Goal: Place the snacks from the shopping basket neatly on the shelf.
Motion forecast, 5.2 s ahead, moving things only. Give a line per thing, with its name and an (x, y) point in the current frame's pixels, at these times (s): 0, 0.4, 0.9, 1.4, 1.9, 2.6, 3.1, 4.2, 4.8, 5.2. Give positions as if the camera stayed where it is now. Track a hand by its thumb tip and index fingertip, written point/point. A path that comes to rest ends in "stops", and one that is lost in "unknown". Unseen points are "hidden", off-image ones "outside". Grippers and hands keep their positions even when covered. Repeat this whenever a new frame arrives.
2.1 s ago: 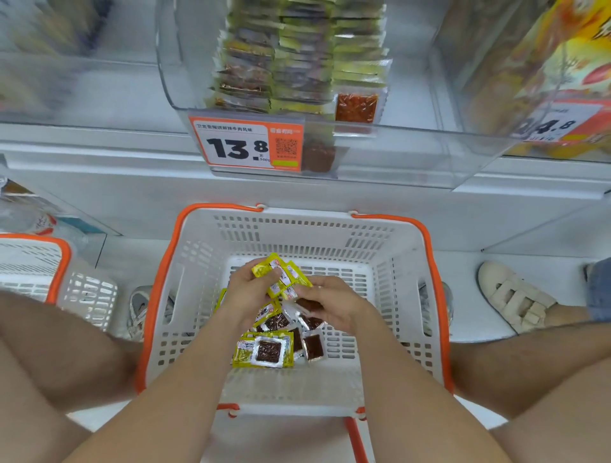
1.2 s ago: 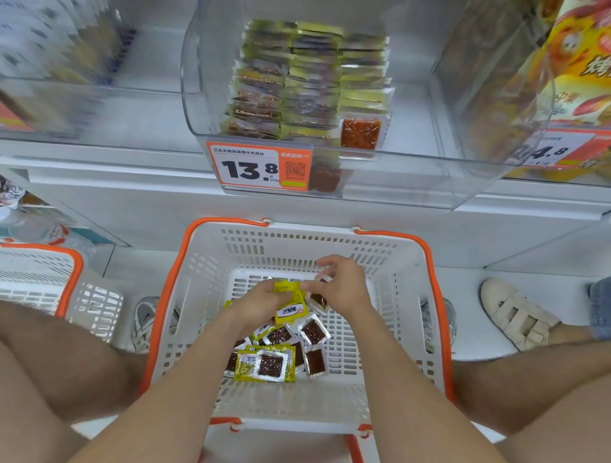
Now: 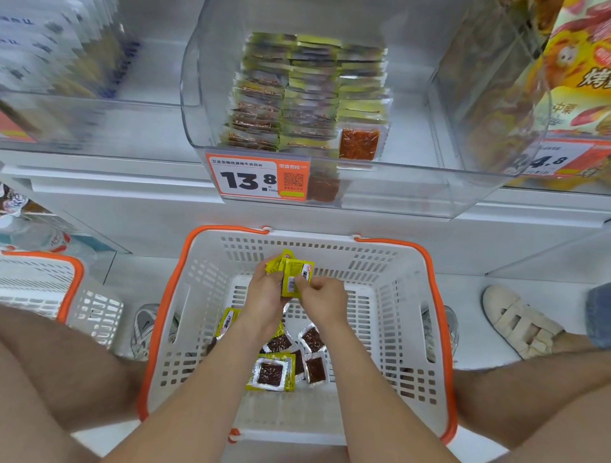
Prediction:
stack of yellow snack packets: (291, 273) (276, 273) (272, 300) (265, 322) (268, 301) (256, 273) (278, 274) (362, 127) (366, 153) (363, 171)
left hand: (285, 278)/(287, 259) (283, 278)/(276, 272) (278, 293)/(265, 285) (269, 325)/(264, 316) (267, 293)/(277, 288) (255, 269)/(252, 255) (264, 271)/(273, 249) (371, 67)/(379, 113) (331, 133)/(326, 140) (333, 138)/(324, 145)
right hand: (297, 280)/(303, 301) (286, 292)/(276, 289) (310, 309)/(303, 294) (323, 371)/(317, 334) (282, 301)/(271, 287) (297, 276)/(305, 271) (285, 283)/(293, 257) (374, 159)/(354, 57) (375, 159)/(384, 156) (371, 153)/(386, 139)

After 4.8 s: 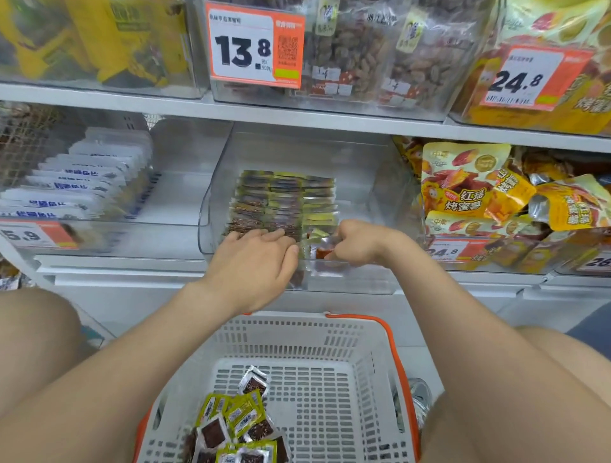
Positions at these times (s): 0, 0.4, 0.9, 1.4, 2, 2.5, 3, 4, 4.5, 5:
stack of yellow snack packets: (323, 250) (321, 263) (324, 270) stops
stack of yellow snack packets: hidden hidden hidden hidden (243, 431) (248, 414) (257, 377) (252, 354) (256, 342) (268, 353)
left hand: (294, 243)/(293, 244) (295, 246)/(292, 247) (287, 282)/(271, 289) (222, 416)/(234, 401) (245, 424)/(245, 402) (225, 389)/(231, 379) (254, 364)/(257, 355) (250, 355)/(254, 335) (246, 335)/(250, 329) (257, 360)/(260, 340)
right hand: (329, 255)/(336, 252) (324, 251)/(335, 241) (340, 226)/(331, 220) (290, 405)/(290, 410) outside/(249, 447) (253, 428)/(255, 421) (251, 384)/(265, 377) (270, 357)/(268, 368) (273, 352)/(270, 369) (287, 334)/(291, 328)

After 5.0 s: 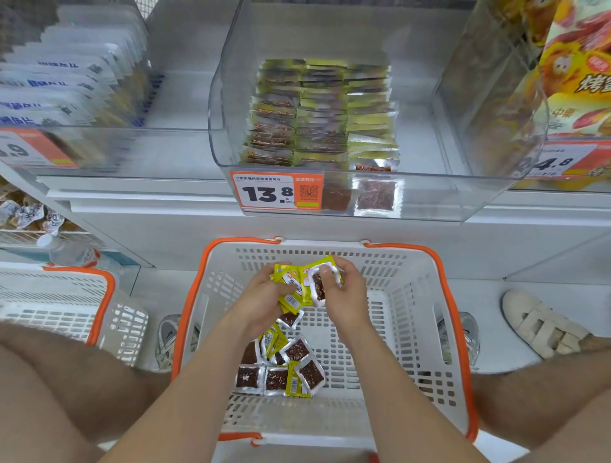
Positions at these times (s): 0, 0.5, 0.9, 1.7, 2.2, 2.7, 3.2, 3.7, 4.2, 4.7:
stack of yellow snack packets: (304, 284) (296, 283) (274, 269) (296, 286) (294, 280) (282, 276) (296, 271) (290, 263) (288, 287) (344, 246)
left hand: (293, 291)/(295, 271) (286, 266)/(288, 253) (279, 273)/(272, 251) (294, 281)/(294, 266) (289, 271)/(296, 256) (265, 260)/(281, 260) (269, 255)/(288, 250) (296, 259)/(285, 236) (290, 256)/(321, 263) (371, 249)/(393, 231)
right hand: (324, 265)/(328, 258) (310, 273)/(318, 272) (311, 274)/(320, 276) (324, 256)/(331, 264) (302, 281)/(310, 253) (296, 289)/(294, 272) (296, 283)/(303, 280) (292, 298)/(296, 259) (243, 354)/(269, 208) (310, 306)/(330, 203)

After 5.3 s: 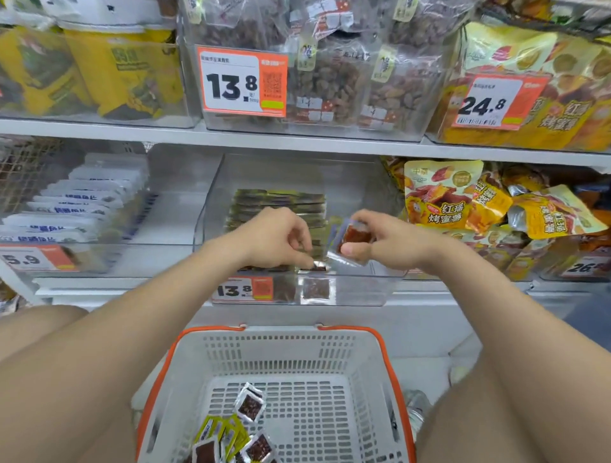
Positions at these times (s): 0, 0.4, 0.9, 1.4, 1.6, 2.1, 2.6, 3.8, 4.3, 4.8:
stack of yellow snack packets: (349, 240) (327, 263) (319, 286) stops
single yellow snack packet: hidden hidden (323, 269) (329, 265) (328, 256) (332, 241) (331, 274) hidden hidden hidden
left hand: (312, 266)/(306, 256) (311, 281)/(306, 246) (309, 264)/(314, 261) (311, 271)/(315, 267) (307, 263)/(331, 253) (325, 255)/(327, 230) (311, 281)/(311, 272) (298, 265)/(316, 258) (289, 287)/(297, 278) (226, 406)/(234, 412)
right hand: (341, 248)/(345, 232) (332, 268)/(327, 265) (328, 286)/(323, 251) (343, 263)/(343, 257) (345, 252)/(345, 247) (338, 267)/(335, 244) (340, 264)/(338, 269) (331, 258)/(341, 262) (322, 286)/(309, 288) (295, 407)/(296, 419)

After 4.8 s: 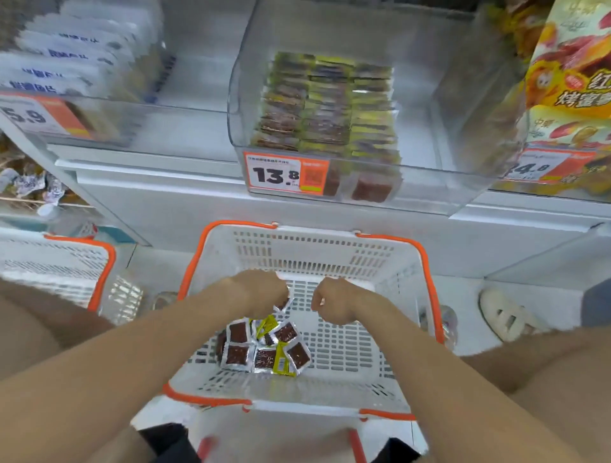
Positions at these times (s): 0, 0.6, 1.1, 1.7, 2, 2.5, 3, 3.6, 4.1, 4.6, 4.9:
stack of yellow snack packets: hidden hidden (274, 317) (280, 316) (290, 297) (289, 276) (279, 253) (292, 258) (295, 247) (286, 257) (283, 284)
left hand: (260, 297)/(267, 303) (276, 303)/(282, 274) (266, 319)/(274, 307) (274, 323)/(274, 306) (291, 300)/(291, 296) (279, 275)/(277, 265) (281, 251)/(289, 241) (274, 240)/(286, 230) (256, 239)/(280, 239) (283, 261)/(294, 248) (284, 281)/(288, 278)
right hand: (329, 306)/(328, 317) (299, 315)/(303, 306) (300, 367)/(292, 335) (312, 324)/(318, 318) (316, 296)/(318, 292) (305, 280)/(312, 255) (273, 266)/(279, 261) (311, 266)/(301, 233) (313, 257)/(316, 247) (273, 288)/(289, 255) (273, 312)/(288, 278)

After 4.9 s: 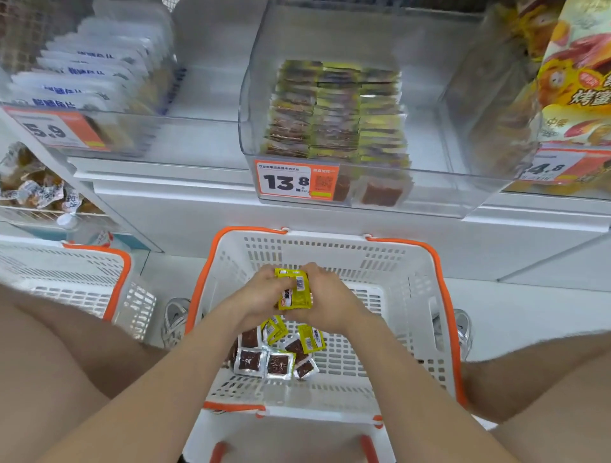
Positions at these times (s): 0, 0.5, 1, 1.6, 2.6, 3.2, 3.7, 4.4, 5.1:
stack of yellow snack packets: (294, 289) (271, 301) (290, 283) (325, 253) (424, 81) (445, 67) (412, 90) (408, 89) (427, 56)
left hand: (295, 286)/(299, 283) (272, 297)/(275, 289) (279, 271)/(287, 274) (324, 256)/(324, 236) (443, 102)/(439, 41) (421, 109)/(413, 44) (399, 104)/(387, 73) (397, 104)/(386, 73) (364, 126)/(360, 133)
right hand: (285, 317)/(299, 282) (318, 345)/(311, 322) (294, 284)/(299, 284) (339, 259)/(330, 256) (457, 76)/(447, 13) (458, 84)/(467, 33) (424, 103)/(434, 73) (419, 100)/(432, 80) (428, 90)/(416, 85)

